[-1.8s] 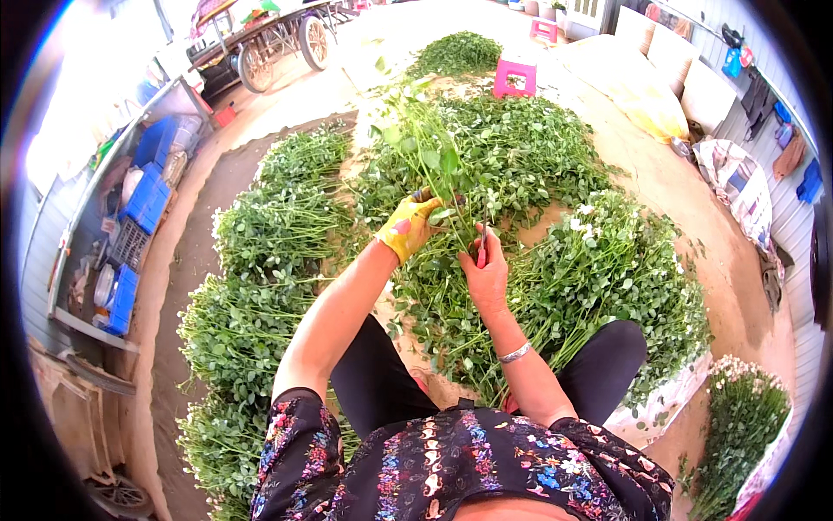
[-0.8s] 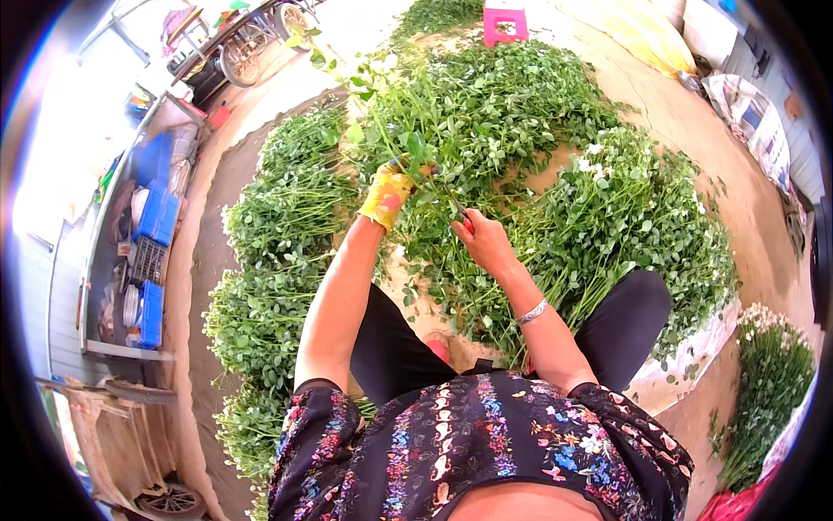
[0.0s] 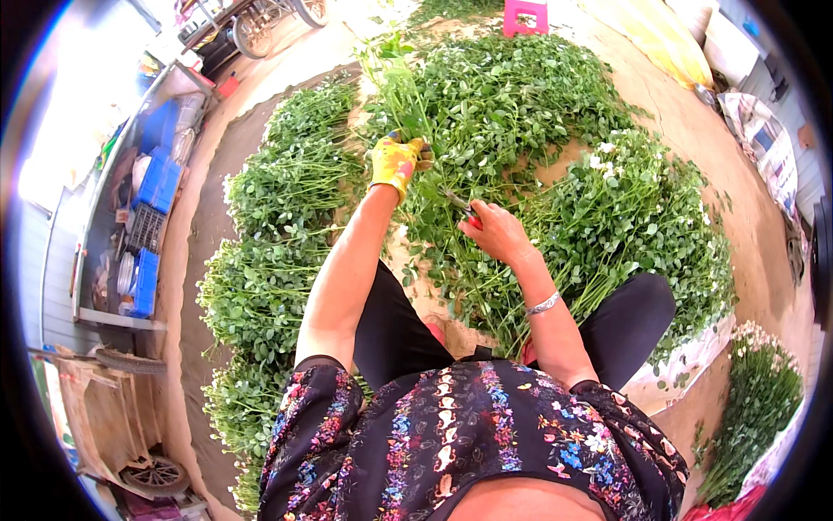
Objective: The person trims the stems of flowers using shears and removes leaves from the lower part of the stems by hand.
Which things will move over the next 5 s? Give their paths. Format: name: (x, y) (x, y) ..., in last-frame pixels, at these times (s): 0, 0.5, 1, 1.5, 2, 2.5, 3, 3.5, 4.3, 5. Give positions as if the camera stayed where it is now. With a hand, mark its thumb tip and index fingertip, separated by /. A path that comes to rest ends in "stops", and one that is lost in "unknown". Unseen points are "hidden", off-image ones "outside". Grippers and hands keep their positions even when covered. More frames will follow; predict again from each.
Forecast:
red-handled shears: (467, 212) (490, 172) (475, 124) (479, 121) (470, 140) (462, 147) (480, 142) (490, 135) (511, 139) (511, 139)
leafy stem with white flowers: (419, 152) (431, 142) (450, 144) (450, 145) (454, 146) (450, 145) (454, 144) (458, 144) (464, 150) (463, 157)
left hand: (423, 138)/(420, 136) (435, 139)/(433, 129) (457, 148)/(458, 135) (461, 150)/(462, 139) (451, 142)/(460, 132) (441, 138)/(460, 141) (458, 140)/(467, 135) (462, 139)/(472, 134) (463, 143)/(471, 140) (460, 148)/(471, 156)
right hand: (464, 224)/(477, 210) (477, 183)/(485, 182) (460, 132)/(480, 139) (469, 135)/(475, 139) (472, 124)/(452, 135) (464, 131)/(442, 145) (489, 126)/(458, 136) (503, 120)/(471, 132) (506, 129)/(495, 143) (506, 138)/(493, 141)

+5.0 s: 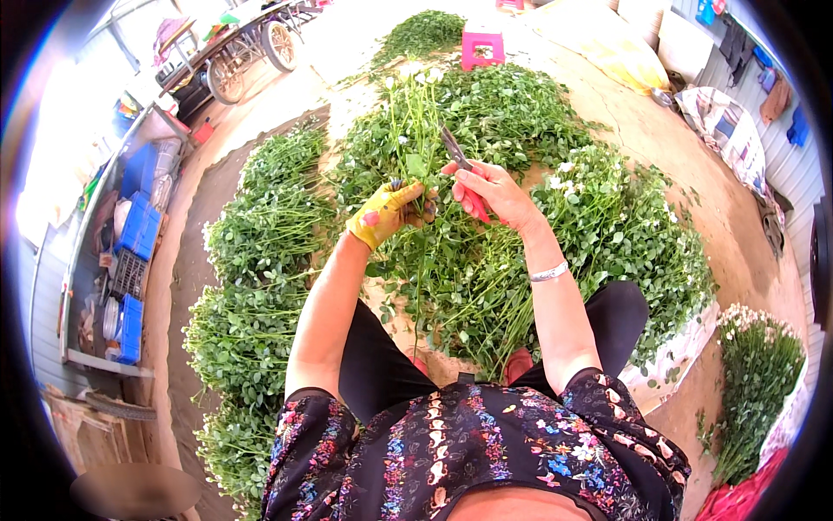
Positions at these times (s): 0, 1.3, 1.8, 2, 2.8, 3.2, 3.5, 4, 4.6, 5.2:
red-handled shears: (466, 172) (473, 153) (476, 158) (476, 161) (476, 155) (464, 183) (427, 227) (425, 193) (432, 247) (462, 278)
leafy stem with white flowers: (424, 194) (427, 199) (428, 200) (430, 200) (435, 203) (370, 178) (337, 181) (365, 163) (274, 242) (264, 314)
left hand: (420, 186)/(431, 193) (427, 193)/(434, 201) (429, 196)/(435, 202) (430, 197)/(436, 202) (435, 199)/(440, 203) (362, 162)/(365, 160) (328, 167)/(329, 167) (358, 160)/(372, 162) (273, 231)/(272, 230) (260, 300)/(252, 301)
right hand: (461, 172)/(449, 176) (462, 167)/(470, 169) (463, 167)/(477, 172) (461, 168)/(478, 170) (469, 164)/(479, 148) (454, 199)/(460, 191) (422, 242)/(420, 232) (416, 211)/(413, 202) (432, 261)/(429, 254) (456, 291)/(455, 283)

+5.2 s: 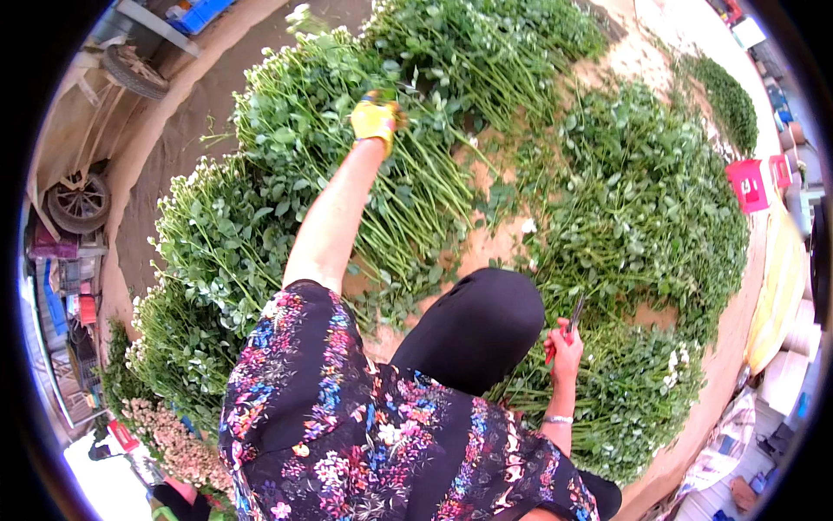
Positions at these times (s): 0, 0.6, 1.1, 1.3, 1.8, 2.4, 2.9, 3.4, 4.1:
red-handled shears: (569, 328) (609, 364) (644, 375) (650, 390) (697, 427) (698, 281) (640, 294) (641, 320) (745, 323)
leafy stem with white flowers: (383, 120) (350, 145) hidden hidden hidden hidden hidden hidden hidden
leafy stem with white flowers: hidden hidden (617, 383) (627, 391) (668, 407) (683, 235) (663, 248) (681, 270) (682, 284)
left hand: (396, 105)/(384, 93) (361, 128)/(340, 109) (394, 115)/(382, 90) (534, 120)/(536, 89) (679, 363)/(667, 359) (687, 230)/(693, 218) (671, 240)/(678, 231) (681, 267)/(687, 257) (682, 293)/(686, 283)
right hand: (554, 330)/(560, 320) (601, 357)/(602, 357) (638, 376)/(638, 381) (646, 388)/(650, 391) (697, 404)/(710, 417) (689, 276)/(703, 277) (633, 298)/(635, 303) (640, 314)/(634, 315) (734, 326)/(740, 330)

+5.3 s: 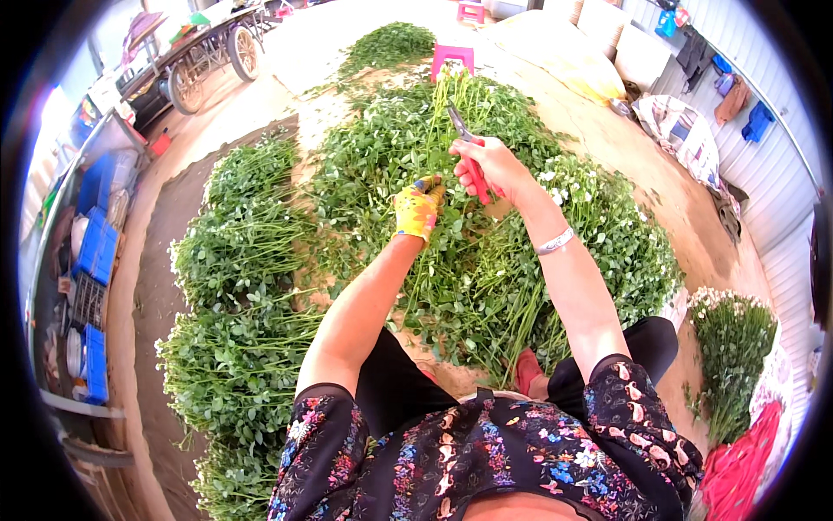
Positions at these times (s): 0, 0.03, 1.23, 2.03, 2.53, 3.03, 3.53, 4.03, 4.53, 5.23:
red-handled shears: (470, 151) (470, 151) (480, 142) (492, 137) (493, 141) (495, 157) (499, 163) (498, 175) (496, 174) (496, 167)
left hand: (444, 186)/(442, 181) (444, 186)/(442, 181) (442, 188)/(439, 180) (439, 188)/(435, 180) (433, 188)/(431, 181) (430, 189)/(425, 179) (432, 186)/(431, 181) (429, 186)/(430, 184) (436, 192)/(439, 196) (435, 191)/(439, 204)
right hand: (459, 143)/(458, 155) (460, 143)/(457, 155) (469, 150)/(480, 163) (479, 143)/(492, 151) (489, 152)/(504, 155) (483, 159)/(490, 172) (487, 165)/(493, 178) (488, 173)/(487, 180) (486, 174)/(483, 179) (482, 165)/(482, 174)

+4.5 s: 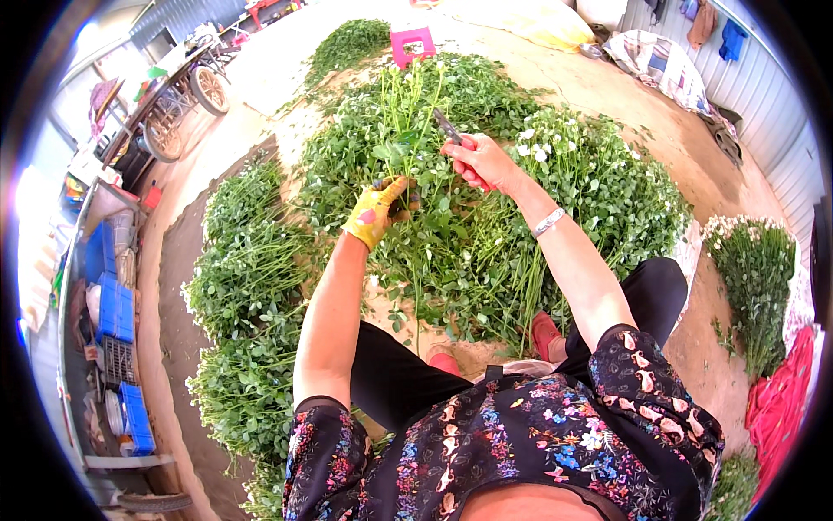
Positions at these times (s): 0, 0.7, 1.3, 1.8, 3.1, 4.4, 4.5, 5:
red-handled shears: (459, 145) (457, 137) (450, 130) (453, 134) (462, 140) (481, 146) (483, 147) (490, 152)
leafy stem with white flowers: (402, 185) (401, 187) (397, 187) (393, 186) (407, 193) (414, 198) stops
left hand: (404, 178)/(411, 181) (402, 176)/(410, 188) (392, 176)/(405, 189) (387, 177)/(400, 188) (403, 183)/(410, 196) (416, 191)/(418, 208) (418, 195)/(418, 212) (413, 194)/(414, 214)
right hand: (450, 148)/(449, 153) (442, 140)/(445, 148) (439, 136)/(444, 145) (441, 140)/(444, 150) (453, 144)/(470, 141) (478, 151)/(486, 139) (481, 153)/(488, 141) (484, 157)/(490, 149)

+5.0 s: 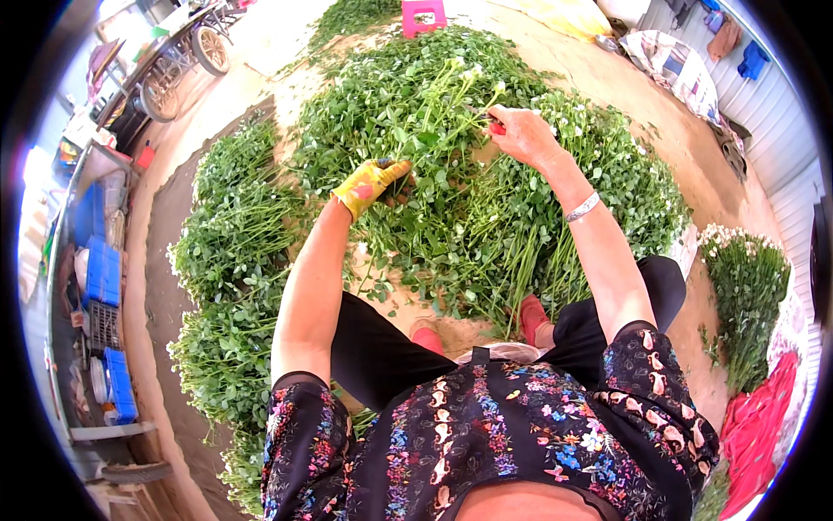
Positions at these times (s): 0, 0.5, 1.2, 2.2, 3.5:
red-handled shears: (495, 125) (487, 127) (512, 107) (507, 91) (522, 147)
leafy stem with white flowers: (410, 169) (409, 170) (383, 153) (386, 146) (228, 378)
left hand: (410, 161)/(409, 181) (408, 163)/(407, 184) (388, 150)/(385, 145) (390, 148)/(385, 143) (202, 370)/(201, 373)
right hand: (488, 129)/(494, 122) (476, 138)/(493, 133) (495, 115)/(496, 111) (491, 94)/(502, 76) (511, 146)/(509, 136)

